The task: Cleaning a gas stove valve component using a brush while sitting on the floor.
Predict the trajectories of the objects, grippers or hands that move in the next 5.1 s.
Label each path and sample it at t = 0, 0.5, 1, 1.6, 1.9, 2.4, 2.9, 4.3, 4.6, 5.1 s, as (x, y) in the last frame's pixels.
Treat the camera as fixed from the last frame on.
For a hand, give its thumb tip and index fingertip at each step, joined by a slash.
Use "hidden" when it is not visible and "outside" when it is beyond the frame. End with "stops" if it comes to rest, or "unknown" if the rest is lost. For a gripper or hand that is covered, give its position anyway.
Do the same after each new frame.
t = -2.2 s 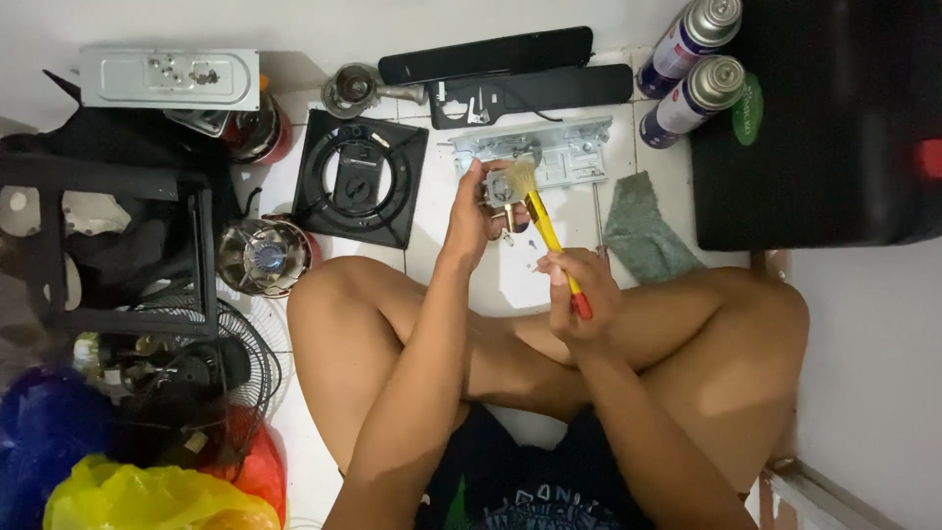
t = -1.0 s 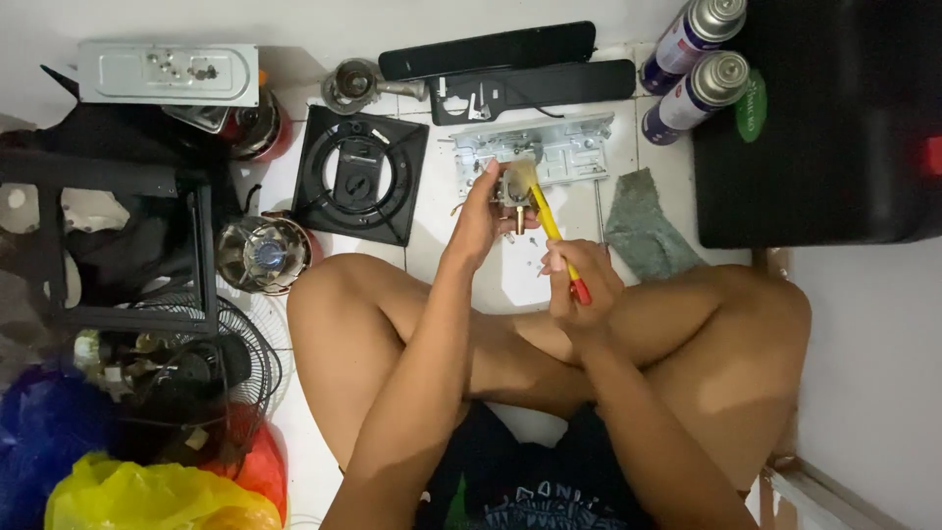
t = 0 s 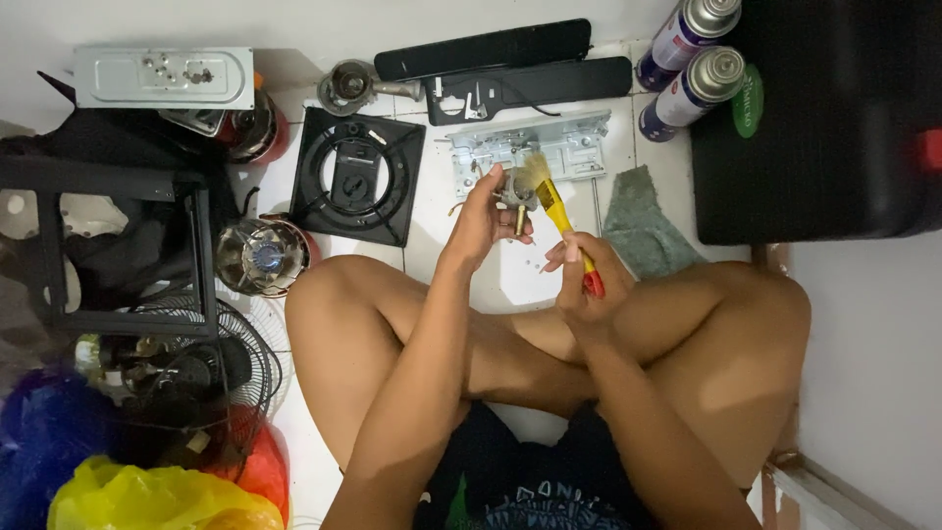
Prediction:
left hand: (495, 168)/(527, 182) (516, 199)/(522, 172) (519, 200)/(521, 164) (522, 208)/(520, 169) (523, 212)/(522, 172) (530, 213)/(529, 174) (522, 215)/(531, 184) (520, 217)/(536, 182) (517, 211)/(528, 171) (519, 219)/(521, 165)
right hand: (573, 249)/(564, 235) (581, 255)/(571, 241) (568, 252)/(563, 238) (558, 254)/(549, 242) (563, 261)/(555, 245) (576, 263)/(567, 243) (569, 270)/(559, 260) (600, 253)/(584, 239) (590, 266)/(573, 251) (595, 254)/(576, 250)

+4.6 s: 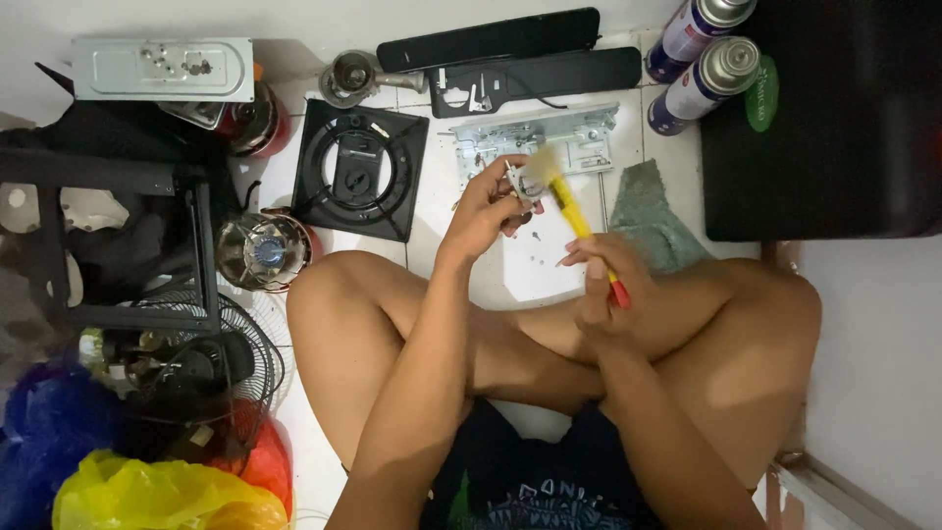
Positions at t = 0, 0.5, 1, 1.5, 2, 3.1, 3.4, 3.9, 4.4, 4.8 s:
metal gas valve with brass stem: (525, 185) (520, 178) (522, 181) (523, 187) (524, 191) (528, 197) (534, 202) (539, 211) (541, 223) (533, 213)
yellow paintbrush with red tip: (578, 224) (572, 228) (585, 221) (579, 221) (579, 215) (589, 220) (594, 226) (594, 239) (586, 242) (598, 228)
left hand: (522, 205)/(533, 163) (524, 213)/(526, 157) (531, 207)/(534, 162) (513, 173)/(529, 162) (517, 167)/(531, 166) (526, 169)/(541, 175) (530, 193)/(544, 192) (533, 197)/(548, 197) (541, 204)/(554, 211) (532, 188)/(545, 196)
right hand: (595, 261)/(578, 246) (601, 249)/(581, 245) (614, 229)/(591, 220) (604, 232)/(587, 221) (592, 229)/(581, 218) (619, 217)/(593, 217) (618, 215)/(592, 223) (616, 219)/(597, 241) (602, 221)/(589, 242) (626, 217)/(599, 228)

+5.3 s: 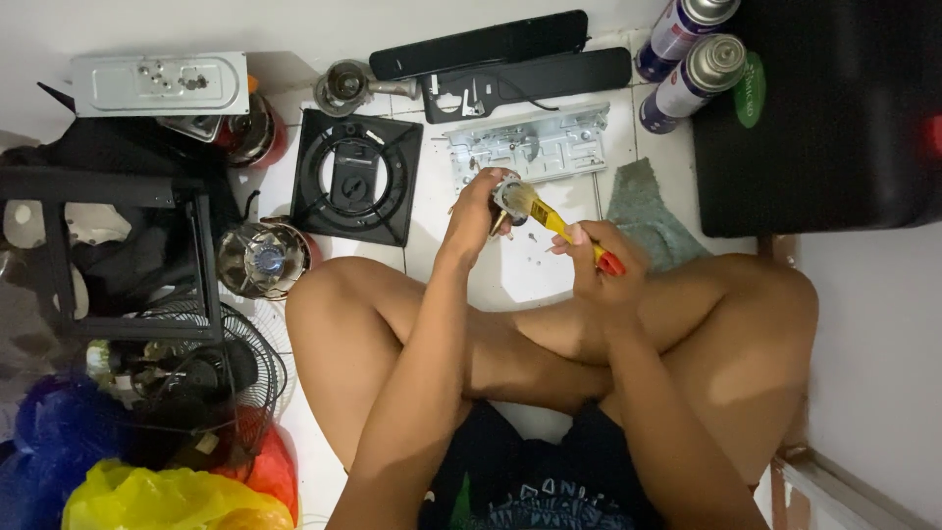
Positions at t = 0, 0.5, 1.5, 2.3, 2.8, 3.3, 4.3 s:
yellow paintbrush with red tip: (564, 230) (574, 235) (550, 243) (583, 227) (581, 222) (567, 229) (553, 247)
left hand: (496, 172)/(516, 177) (522, 187)/(536, 194) (520, 194)/(519, 185) (519, 193)/(530, 187) (512, 184)/(524, 191) (504, 173)/(512, 189) (513, 199)/(519, 189)
right hand: (578, 233)/(567, 233) (587, 223)/(573, 236) (550, 249)/(544, 254) (612, 215)/(589, 225) (606, 212)/(586, 219) (589, 220)/(570, 226) (553, 243)/(544, 254)

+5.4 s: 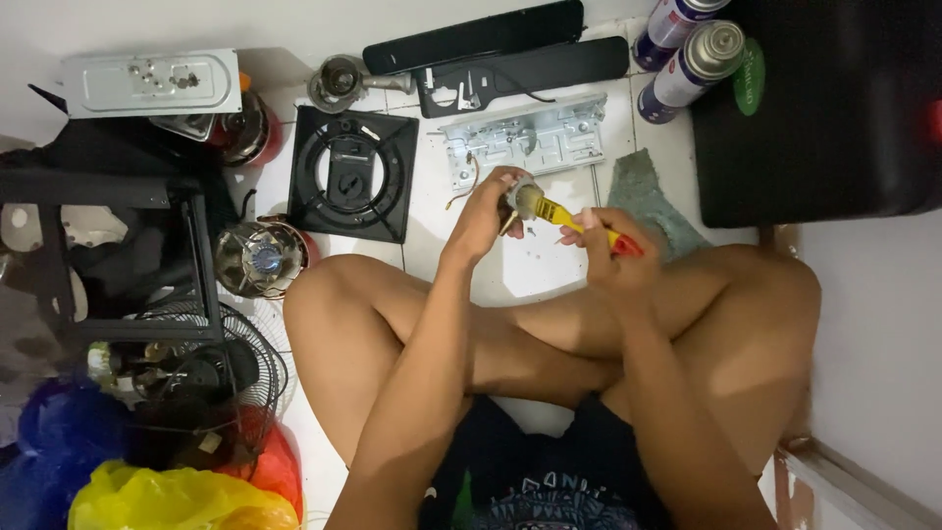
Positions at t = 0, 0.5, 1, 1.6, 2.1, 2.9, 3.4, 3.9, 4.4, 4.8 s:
metal gas valve with brass stem: (521, 199) (519, 216) (514, 211) (521, 191) (508, 183) (495, 188) (502, 190) (502, 186) (495, 186) (503, 182)
yellow paintbrush with red tip: (577, 224) (567, 235) (557, 240) (583, 221) (558, 229) (549, 237) (556, 232) (541, 239) (545, 239) (558, 225)
left hand: (507, 179)/(529, 178) (513, 182)/(530, 201) (502, 168)/(523, 195) (497, 167)/(518, 170) (486, 169)/(500, 151) (479, 181)/(479, 157) (489, 172)/(496, 155) (481, 166)/(486, 154) (476, 173)/(502, 162) (488, 179)/(496, 148)
right hand: (585, 212)/(573, 220) (566, 228)/(562, 242) (557, 232)/(552, 245) (598, 210)/(579, 214) (572, 226)/(559, 228) (556, 240)/(545, 242) (566, 235)/(556, 238) (546, 248)/(540, 245) (549, 246)/(541, 248) (573, 229)/(558, 228)

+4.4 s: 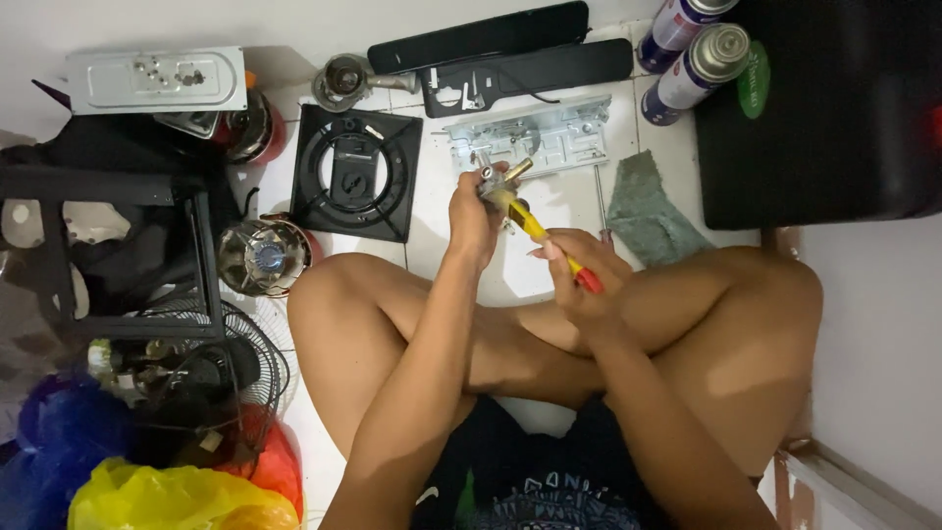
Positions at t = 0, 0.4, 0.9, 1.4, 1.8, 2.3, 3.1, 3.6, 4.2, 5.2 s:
metal gas valve with brass stem: (496, 185) (504, 181) (507, 182) (507, 181) (510, 175) (524, 180) (513, 191) (504, 194) (510, 209) (494, 201)
yellow paintbrush with red tip: (545, 240) (558, 226) (574, 222) (568, 226) (582, 222) (607, 220) (594, 225) (591, 226) (598, 223) (556, 236)
left hand: (477, 172)/(503, 162) (489, 179)/(497, 148) (474, 161)/(493, 166) (493, 173)/(504, 153) (502, 175)/(513, 139) (513, 183)/(522, 151) (498, 168)/(512, 161) (482, 190)/(503, 167) (498, 197)/(516, 182) (487, 156)/(498, 178)
right hand: (549, 247)/(541, 248) (573, 230)/(559, 229) (597, 221)/(578, 217) (583, 233)/(570, 221) (608, 226)/(586, 214) (633, 218)/(609, 212) (610, 227)/(591, 222) (615, 225)/(592, 224) (629, 203)/(606, 217) (559, 256)/(547, 236)

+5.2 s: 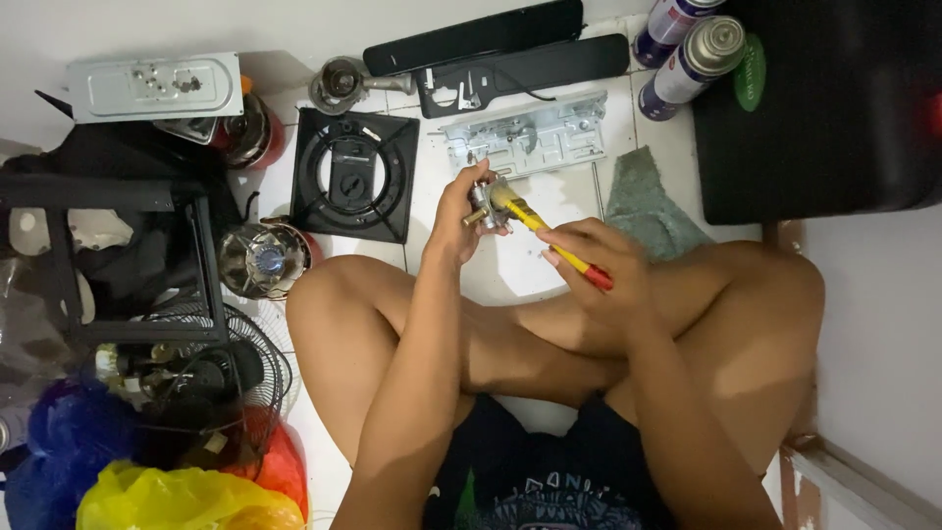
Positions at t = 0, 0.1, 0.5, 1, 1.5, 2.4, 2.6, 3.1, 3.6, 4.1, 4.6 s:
metal gas valve with brass stem: (489, 203) (490, 204) (491, 208) (496, 207) (496, 208) (506, 201) (508, 197) (513, 213) (526, 231) (506, 217) (485, 288)
yellow paintbrush with red tip: (549, 236) (554, 232) (568, 243) (562, 234) (552, 247) (552, 246) (576, 248) (587, 259) (613, 250) (607, 242) (553, 258)
left hand: (481, 159)/(493, 180) (483, 158)/(495, 180) (485, 155)/(501, 177) (484, 156)/(501, 183) (479, 155)/(511, 184) (492, 189)/(516, 172) (496, 209)/(494, 167) (530, 240)/(535, 190) (529, 254)/(554, 215) (511, 239)/(527, 203) (479, 292)/(488, 260)
right hand: (552, 256)/(540, 236) (560, 250)/(552, 238) (571, 254)/(564, 241) (560, 256)/(559, 248) (554, 266)/(549, 262) (556, 268)/(550, 262) (579, 270)/(570, 264) (600, 251)/(583, 258) (644, 214)/(616, 246) (607, 234)/(597, 236) (539, 269)/(547, 264)

